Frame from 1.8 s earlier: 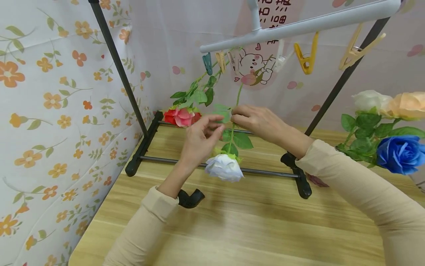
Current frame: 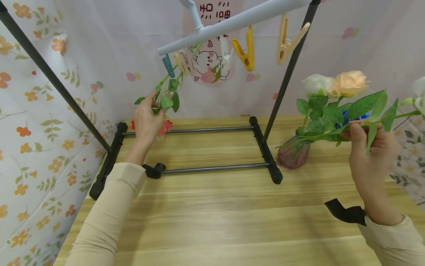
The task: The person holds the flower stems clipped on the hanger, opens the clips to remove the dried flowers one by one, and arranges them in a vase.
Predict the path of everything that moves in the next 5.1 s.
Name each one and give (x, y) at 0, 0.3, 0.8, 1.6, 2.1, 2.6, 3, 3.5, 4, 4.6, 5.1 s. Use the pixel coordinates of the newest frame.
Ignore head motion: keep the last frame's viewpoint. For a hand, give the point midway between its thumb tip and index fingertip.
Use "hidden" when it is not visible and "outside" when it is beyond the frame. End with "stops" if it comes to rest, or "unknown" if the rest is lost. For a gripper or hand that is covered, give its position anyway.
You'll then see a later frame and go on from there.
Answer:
pale blue-white rose: (388, 118) (394, 103) (399, 93) (374, 64) (337, 69) (318, 79) (317, 77) (309, 79) (302, 77) stops
pink rose: (166, 107) (166, 111) (163, 118) (162, 123) (161, 123) (161, 124) (160, 124) (160, 125) (159, 126) (157, 128) (154, 128)
pale blue hanger with clips: (222, 27) (222, 27) (222, 27) (222, 27) (222, 27) (222, 27) (222, 27) (222, 27) (222, 27) (222, 27) (183, 35)
left hand: (161, 99) (162, 101) (158, 110) (153, 114) (152, 115) (154, 115) (154, 116) (154, 116) (155, 118) (152, 119) (150, 120)
right hand: (353, 122) (379, 102) (396, 92) (355, 89) (328, 101) (316, 110) (318, 109) (300, 102) (232, 87) (170, 74) (147, 66)

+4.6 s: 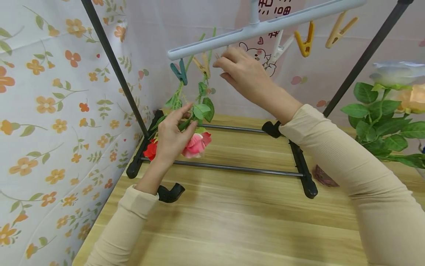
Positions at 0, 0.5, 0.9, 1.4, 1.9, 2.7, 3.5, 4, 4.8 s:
pink rose: (200, 122) (198, 122) (196, 122) (198, 124) (198, 127) (201, 132) (207, 148) (255, 109) outside
red rose: (153, 146) (153, 146) (153, 146) (153, 146) (153, 146) (153, 146) (170, 122) (178, 127) (185, 133)
left hand: (197, 113) (195, 113) (193, 113) (194, 117) (195, 120) (198, 123) (168, 105) (176, 114) (184, 120)
right hand: (222, 69) (201, 59) (195, 59) (202, 61) (201, 63) (216, 106) (225, 118) (258, 118) outside

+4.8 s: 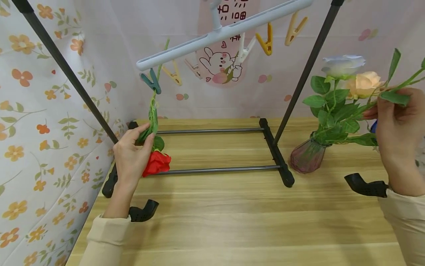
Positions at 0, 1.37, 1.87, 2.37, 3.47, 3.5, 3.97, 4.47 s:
pink rose: (398, 87) (357, 90) (356, 94) hidden hidden hidden hidden hidden
red rose: (155, 142) (158, 144) (154, 143) (145, 145) (138, 145) (137, 145) (133, 147) (132, 150)
left hand: (152, 129) (155, 131) (156, 130) (151, 131) (146, 132) (145, 132) (141, 131) (142, 133)
right hand: (381, 90) (342, 122) (345, 122) unknown

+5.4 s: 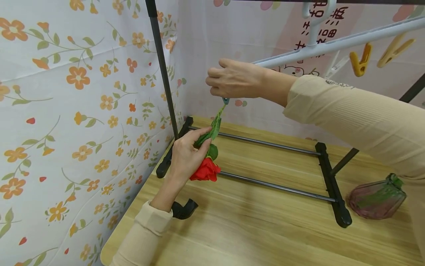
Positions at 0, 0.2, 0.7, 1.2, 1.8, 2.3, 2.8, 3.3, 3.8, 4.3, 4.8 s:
red rose: (210, 146) (211, 146) (217, 152) (225, 160) (258, 177) (350, 205) outside outside outside outside outside
pale blue hanger with clips: (313, 50) (301, 54) stops
left hand: (213, 134) (214, 135) (221, 139) (227, 139) (236, 136) (263, 145) (303, 161) (343, 180) (364, 188) (378, 189) (386, 189)
right hand: (228, 86) (227, 95) (230, 124) (240, 134) (266, 148) (330, 174) unknown

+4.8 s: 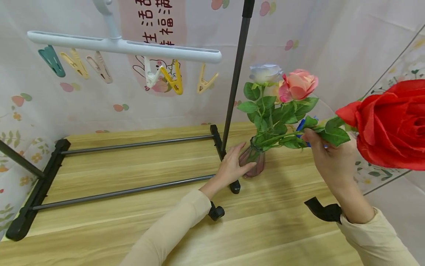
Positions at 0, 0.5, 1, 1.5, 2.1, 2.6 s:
red rose: (359, 126) (336, 107) (300, 96) (283, 88) (262, 110) (249, 120)
right hand: (309, 128) (298, 121) (283, 117) (277, 119) (269, 135) (264, 139)

